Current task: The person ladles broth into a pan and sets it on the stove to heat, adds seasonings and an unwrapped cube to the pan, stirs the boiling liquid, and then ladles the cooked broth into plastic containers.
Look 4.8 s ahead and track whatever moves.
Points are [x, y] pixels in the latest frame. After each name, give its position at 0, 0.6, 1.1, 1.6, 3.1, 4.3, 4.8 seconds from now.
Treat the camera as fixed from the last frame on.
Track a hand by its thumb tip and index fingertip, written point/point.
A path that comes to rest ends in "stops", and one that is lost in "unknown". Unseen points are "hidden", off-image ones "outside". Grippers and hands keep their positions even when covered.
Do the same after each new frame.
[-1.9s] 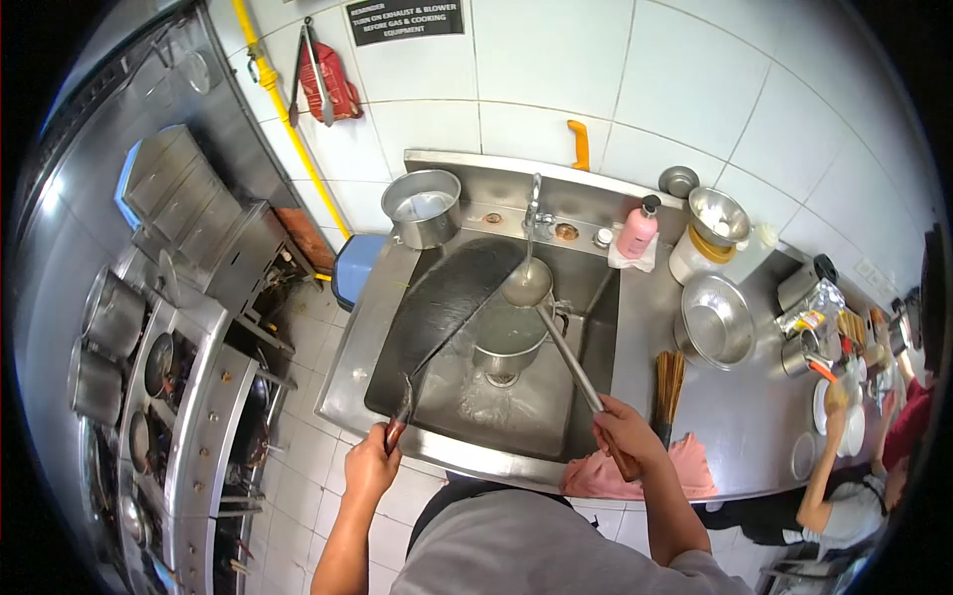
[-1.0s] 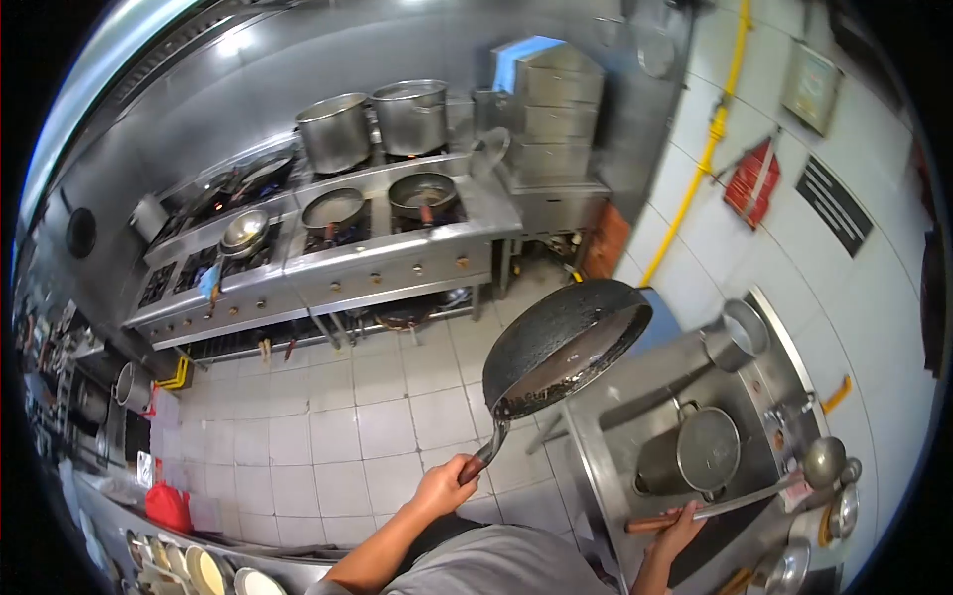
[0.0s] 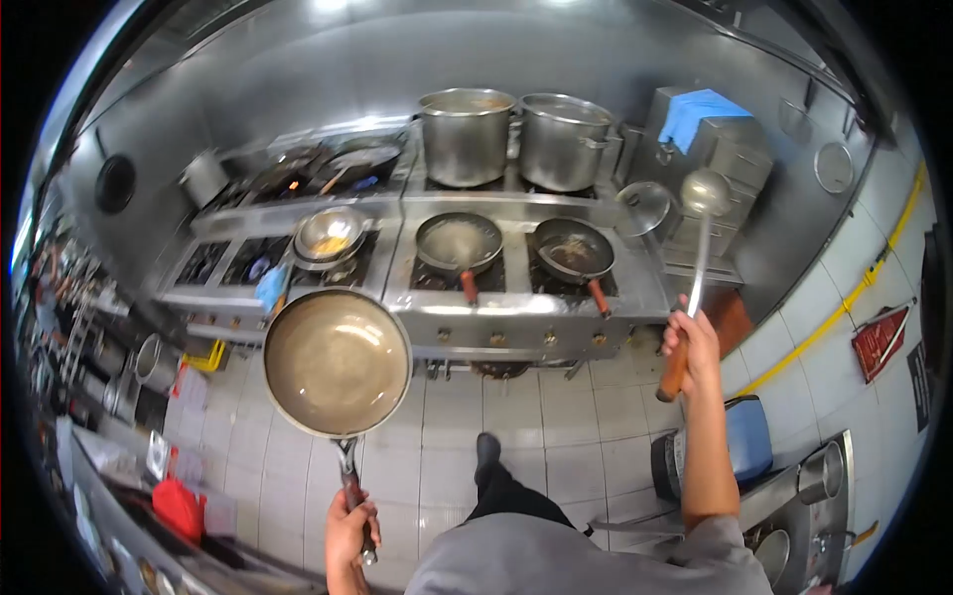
frying pan with dark red handle: [338, 364] [450, 173] [502, 155] [523, 142] [541, 138] stops
long steel ladle with reddish-brown wooden handle: [697, 283] [570, 115] [584, 109] [571, 102] [583, 117] [575, 136] [583, 117]
left hand: [370, 503]/[364, 492] [440, 257]/[438, 256] [479, 207]/[478, 211] [509, 174]/[504, 177] [529, 161]/[527, 162] [528, 154]/[525, 152] [529, 159]/[525, 161]
right hand: [682, 310]/[679, 298] [576, 131]/[579, 130] [585, 120]/[587, 120] [572, 95]/[575, 99] [584, 134]/[587, 135] [591, 146]/[585, 152] [583, 131]/[588, 132]

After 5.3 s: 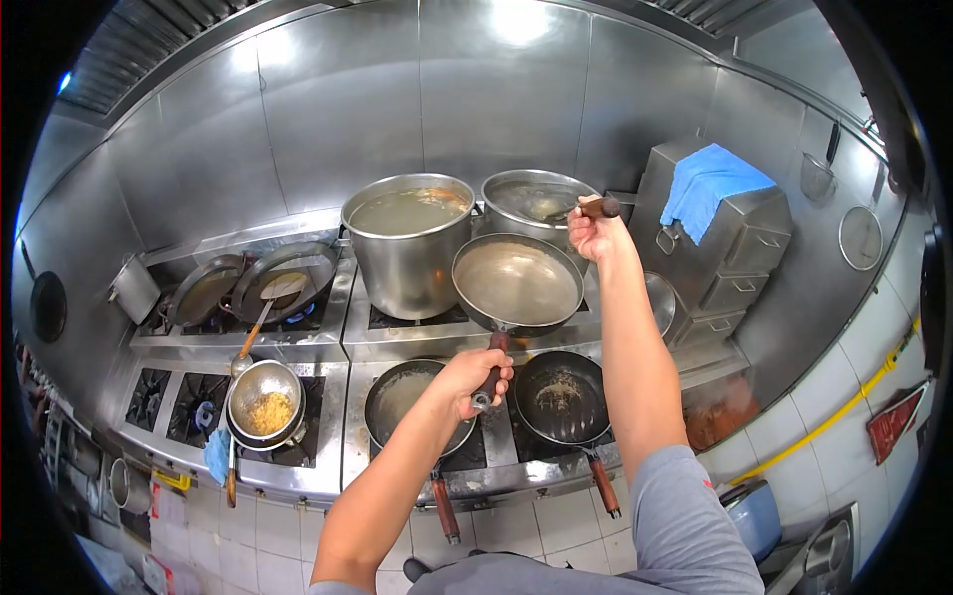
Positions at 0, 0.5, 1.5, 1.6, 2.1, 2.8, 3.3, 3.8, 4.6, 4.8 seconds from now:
frying pan with dark red handle: [517, 283] [517, 286] [181, 401] [157, 407] [147, 419] [168, 397] [183, 397] stops
long steel ladle with reddish-brown wooden handle: [572, 213] [593, 241] [277, 433] [249, 428] [195, 453] [199, 429] [196, 445] [196, 476] [244, 506] [245, 504]
stove burner knob: hidden hidden [147, 514] [147, 514] [147, 514] [147, 514] [147, 514] [129, 443] hidden hidden
left hand: [509, 356]/[503, 360] [513, 362]/[506, 365] [163, 512]/[166, 513] [147, 510]/[150, 512] [151, 482]/[152, 482] [149, 438]/[160, 449] [196, 474]/[205, 476] [202, 465]/[210, 467] [230, 475]/[244, 488] [225, 477]/[226, 479]
right hand: [580, 192]/[585, 206] [623, 236]/[608, 253] [264, 537]/[267, 507] [245, 535]/[246, 505] [193, 505]/[194, 483] [183, 469]/[188, 447] [172, 490]/[179, 473] [170, 519]/[179, 504] [219, 561]/[227, 544] [223, 564]/[230, 546]

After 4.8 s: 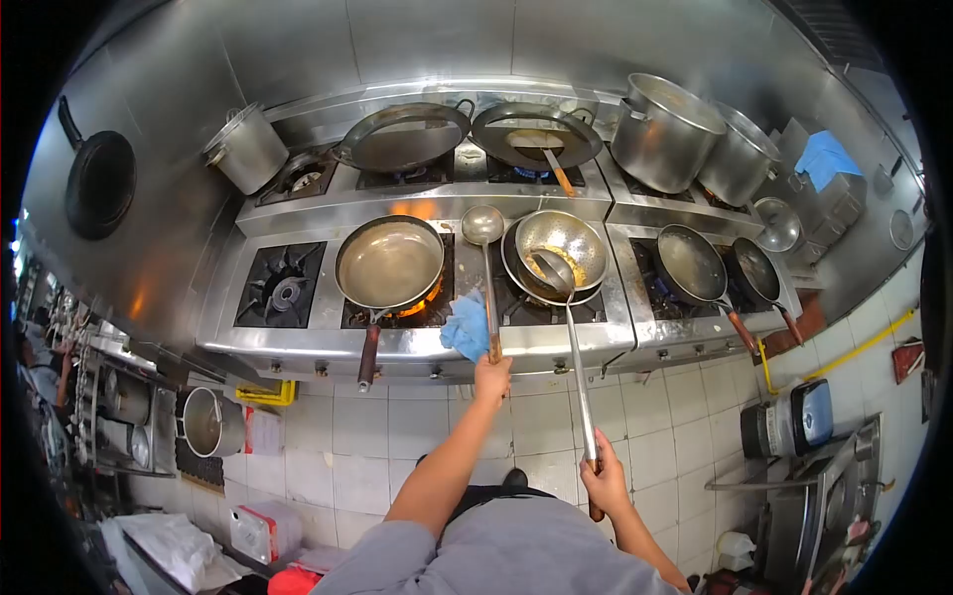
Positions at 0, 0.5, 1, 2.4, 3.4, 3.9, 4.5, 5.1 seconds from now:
long steel ladle with reddish-brown wooden handle: [579, 372] [513, 359] [485, 307] [496, 315] [496, 315] [496, 315] [496, 308] [549, 376]
steel ladle with light wooden handle: [490, 297] [434, 273] [439, 296] [774, 298] [765, 293] stops
left hand: [512, 352]/[504, 356] [435, 374]/[427, 372] [426, 408]/[424, 394] [479, 506]/[472, 511] [485, 523]/[475, 525] [487, 519]/[486, 530] [389, 517]/[390, 511] [491, 354]/[483, 329]
right hand: [582, 461]/[597, 427] [530, 427]/[536, 394] [476, 347]/[492, 325] [768, 299]/[770, 304] [772, 305]/[770, 309] [666, 353]/[654, 340] [499, 365]/[507, 358] [537, 467]/[547, 475]

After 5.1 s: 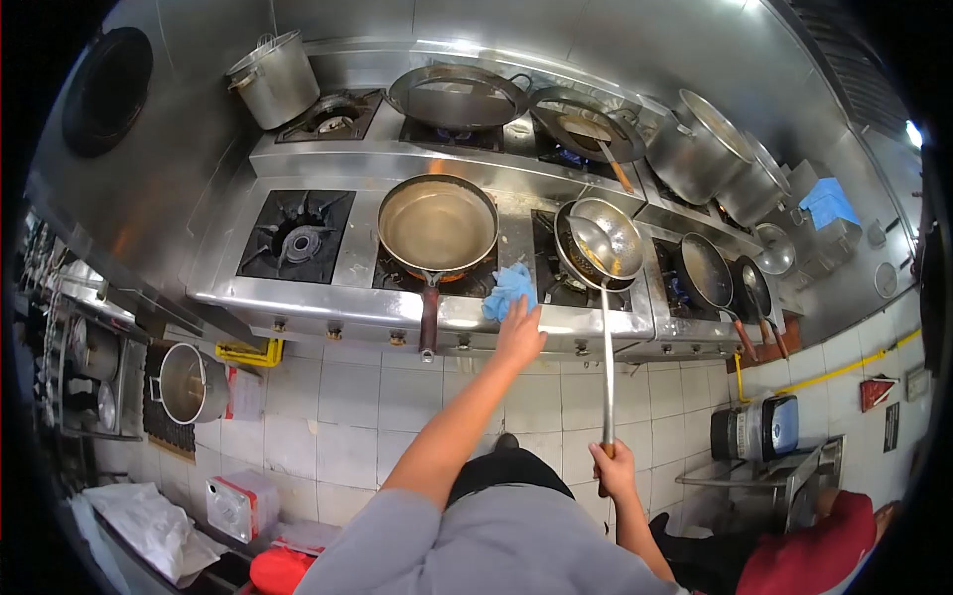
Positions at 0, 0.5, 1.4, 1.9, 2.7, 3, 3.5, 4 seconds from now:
long steel ladle with reddish-brown wooden handle: [608, 357] [634, 360] [645, 429] [706, 441] [677, 340] [566, 369] [419, 497] outside
small blue wiping cloth: [509, 292] [492, 309] [380, 302] [610, 320] [630, 313] [630, 313] [630, 313] hidden
left hand: [544, 331]/[538, 305] [497, 335]/[504, 328] [416, 316]/[405, 295] [630, 344]/[634, 324] [567, 439]/[567, 417] [514, 553]/[506, 555] [461, 574]/[468, 574] outside
right hand: [591, 443]/[598, 451] [617, 444]/[624, 450] [616, 500]/[622, 507] [671, 495]/[673, 502] [676, 421]/[682, 423] [624, 427]/[629, 425] [489, 517]/[464, 505] outside

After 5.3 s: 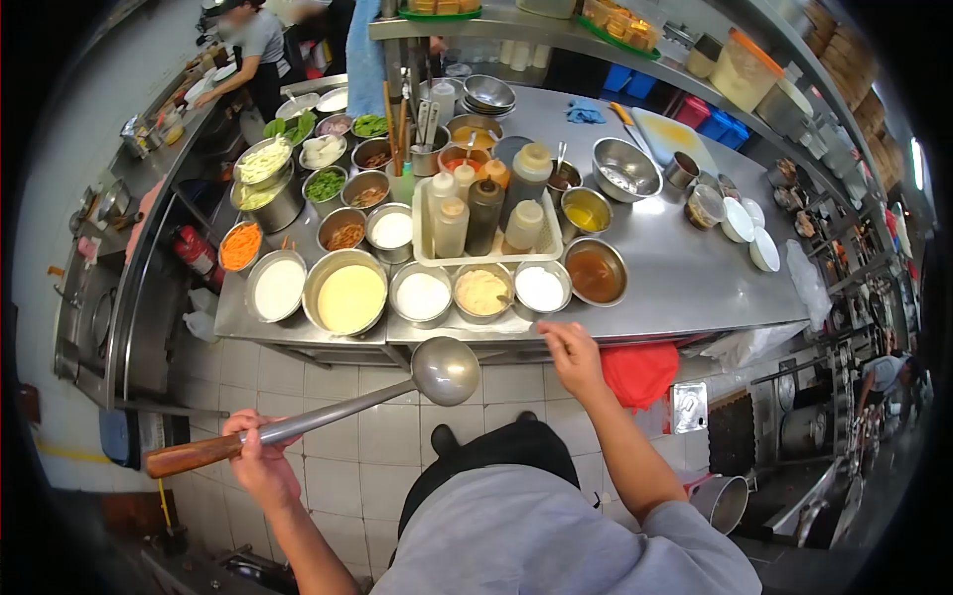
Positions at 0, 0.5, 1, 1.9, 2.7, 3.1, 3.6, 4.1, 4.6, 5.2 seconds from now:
long steel ladle with reddish-brown wooden handle: [328, 412] [352, 376] [357, 365] [349, 361] [359, 355] [367, 352] [357, 353] [318, 393] [308, 395] [284, 417]
small metal spoon: [517, 308] [556, 288] [569, 292] [589, 293] [565, 291] [556, 286] [541, 289] [496, 284] [507, 287] [432, 286]
left hand: [252, 427]/[248, 418] [261, 398]/[258, 389] [267, 385]/[262, 382] [260, 377]/[257, 370] [272, 372]/[269, 367] [280, 366]/[276, 360] [275, 369]/[270, 363] [240, 421]/[237, 414] [233, 426]/[229, 418] [222, 444]/[219, 437]
right hand: [552, 332]/[546, 323] [570, 280]/[566, 282] [602, 275]/[590, 279] [623, 277]/[612, 281] [610, 272]/[596, 277] [577, 271]/[570, 275] [582, 267]/[567, 272] [510, 268]/[506, 272] [538, 262]/[527, 270] [442, 278]/[440, 278]

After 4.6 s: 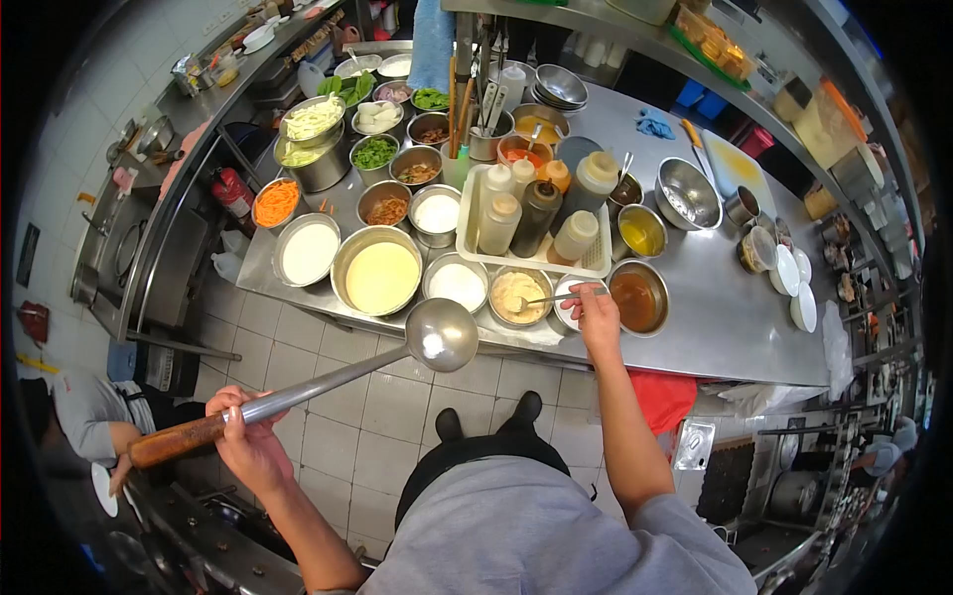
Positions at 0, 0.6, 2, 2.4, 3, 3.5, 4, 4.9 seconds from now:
long steel ladle with reddish-brown wooden handle: [317, 385] [289, 403] [327, 383] [592, 348] [733, 402] outside outside outside
small metal spoon: [546, 299] [469, 282] [552, 307] [552, 307] [552, 307] hidden hidden hidden
translucent squeeze bottle: [499, 223] [499, 223] [499, 223] [499, 223] [499, 223] [490, 184] [509, 420] outside
left hand: [234, 407]/[232, 397] [221, 420]/[219, 412] [242, 392]/[240, 386] [542, 352]/[532, 346] [573, 275]/[551, 237] [493, 217]/[499, 197] unknown
right hand: [584, 281]/[571, 287] [481, 279]/[479, 277] [603, 317]/[596, 316] [564, 529]/[506, 506] [699, 481]/[694, 450] outside/[616, 593] unknown

